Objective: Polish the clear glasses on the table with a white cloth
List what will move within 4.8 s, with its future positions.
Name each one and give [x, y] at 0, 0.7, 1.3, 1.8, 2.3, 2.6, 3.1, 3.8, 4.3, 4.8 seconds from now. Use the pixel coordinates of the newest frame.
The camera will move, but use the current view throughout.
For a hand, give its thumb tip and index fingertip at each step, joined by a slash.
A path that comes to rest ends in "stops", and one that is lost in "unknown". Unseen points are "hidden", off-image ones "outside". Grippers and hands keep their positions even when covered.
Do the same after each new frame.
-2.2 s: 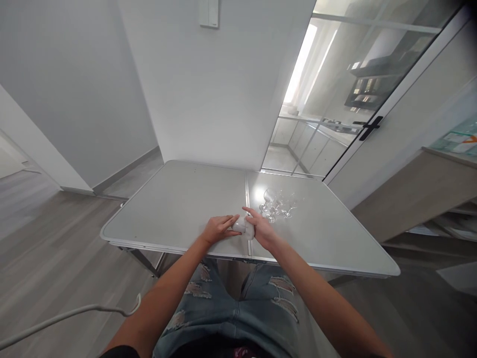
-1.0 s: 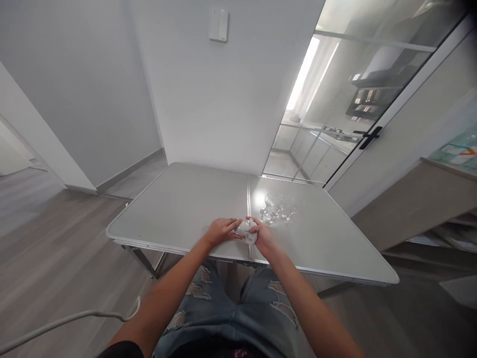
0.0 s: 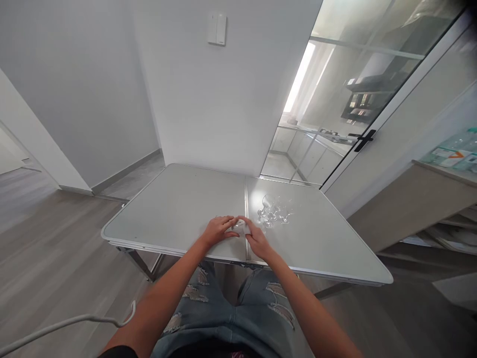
white cloth: [241, 227] [241, 224] [241, 223] [238, 221] [241, 220] [246, 223] [247, 225] [236, 219] [244, 214] [248, 217]
clear stemmed glass: [237, 226] [236, 225] [235, 223] [233, 222] [235, 222] [234, 220] [227, 216] [229, 214] [237, 213] [240, 216]
left hand: [238, 236]/[240, 219] [238, 235]/[238, 216] [237, 234]/[235, 217] [237, 232]/[234, 216] [236, 232]/[235, 216] [236, 229]/[234, 213] [230, 219]/[226, 206] [228, 218]/[223, 211] [231, 223]/[233, 220] [230, 224]/[229, 226]
right hand: [249, 235]/[240, 217] [248, 234]/[241, 214] [248, 231]/[240, 212] [247, 231]/[237, 210] [247, 228]/[241, 209] [252, 226]/[256, 211] [249, 229]/[262, 212] [237, 220]/[239, 204] [245, 216]/[245, 205] [240, 218]/[244, 206]

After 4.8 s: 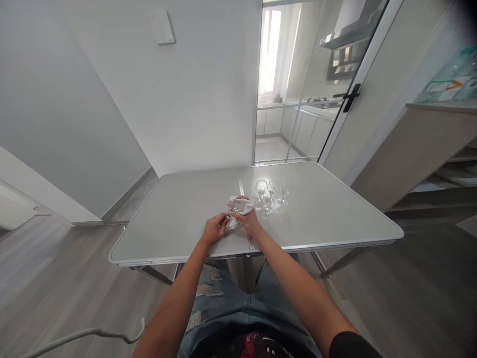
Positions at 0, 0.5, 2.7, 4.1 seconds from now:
white cloth: [241, 210] [226, 214] [233, 204] [229, 205]
clear stemmed glass: [235, 211] [227, 217] [228, 210] [225, 210]
right hand: [232, 214]/[236, 200] [228, 220]/[223, 214] [239, 196]/[231, 202] [235, 196]/[225, 200]

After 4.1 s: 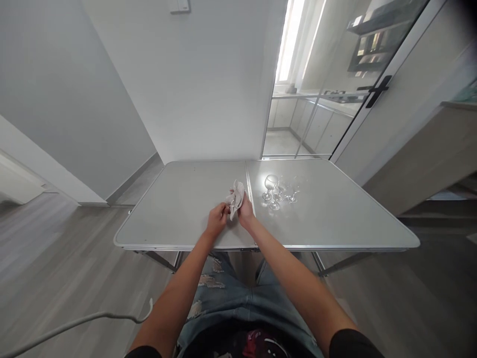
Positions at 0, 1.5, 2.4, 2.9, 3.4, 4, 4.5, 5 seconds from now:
white cloth: [236, 198] [230, 207] [239, 217] [231, 208] [236, 219] [237, 219] [232, 210] [235, 218]
clear stemmed glass: [231, 203] [223, 208] [225, 210] [222, 208] stops
left hand: [228, 208]/[230, 211] [230, 209]/[222, 199] [227, 208]/[226, 205] [223, 205]/[222, 207] stops
right hand: [243, 189]/[232, 192] [236, 209]/[233, 205] [235, 212]/[237, 217] [234, 216]/[232, 212] [233, 211]/[236, 218] [233, 214]/[237, 220] [234, 217]/[233, 214] [234, 211]/[235, 217]

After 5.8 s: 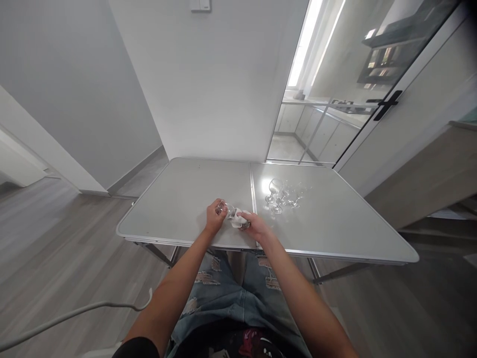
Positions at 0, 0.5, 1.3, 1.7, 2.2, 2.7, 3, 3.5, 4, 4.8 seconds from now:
white cloth: [240, 214] [241, 213] [246, 205] [248, 201] [245, 202] [244, 205] [241, 213] [241, 212] [241, 214] [246, 236]
left hand: [227, 206]/[227, 208] [228, 206]/[226, 206] [224, 203]/[219, 200] stops

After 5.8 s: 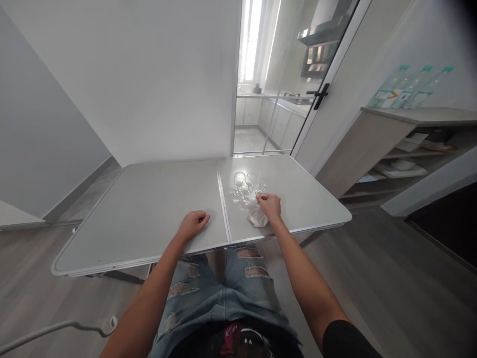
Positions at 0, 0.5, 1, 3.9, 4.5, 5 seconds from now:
white cloth: [258, 217] [257, 216] [248, 230] [233, 234] [255, 218] [251, 220]
clear stemmed glass: [252, 195] [251, 194] [248, 194] [248, 194] [254, 186] [243, 191]
clear stemmed glass: [238, 194] [238, 194] [238, 194] [238, 194] [241, 186] [228, 193]
left hand: [209, 217]/[203, 225] [209, 217]/[203, 225] [210, 217]/[203, 226] [193, 204]/[198, 199] [249, 200]/[246, 195] [227, 200]/[228, 198]
right hand: [258, 197]/[257, 199] [255, 198]/[256, 197] [247, 206]/[248, 214] [231, 210]/[233, 217] [256, 199]/[258, 197] [252, 198]/[252, 200]

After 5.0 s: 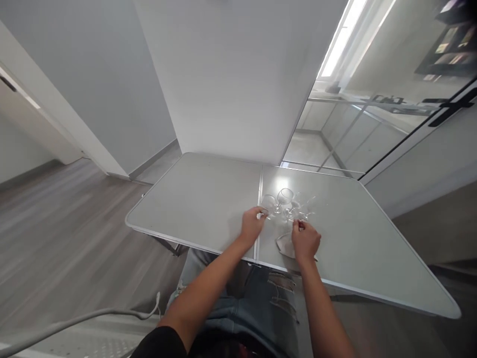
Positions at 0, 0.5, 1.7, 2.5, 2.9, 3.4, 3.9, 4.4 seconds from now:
white cloth: [288, 245] [243, 223] [251, 229] [299, 232] [269, 250] [242, 230] [248, 232] [267, 243]
clear stemmed glass: [287, 209] [245, 193] [240, 193] stops
clear stemmed glass: [269, 207] [224, 190] stops
clear stemmed glass: [285, 198] [285, 198] [285, 198] [287, 196] [226, 204] [201, 198] [206, 200] [206, 201]
clear stemmed glass: hidden [298, 203] [298, 203] [301, 203] [271, 210] [221, 200] [225, 201] [226, 202]
left hand: [266, 214]/[269, 213] [228, 197]/[227, 196] [226, 197]/[221, 193] [287, 203]/[289, 202] [232, 206]/[230, 205] [208, 203]/[207, 202] [212, 205]/[212, 205] [211, 208]/[207, 204]
right hand: [296, 221]/[295, 223] [241, 198]/[239, 199] [252, 206]/[254, 203] [309, 209]/[308, 211] [268, 212]/[267, 214] [219, 208]/[220, 210] [225, 211]/[226, 213] [246, 216]/[248, 215]

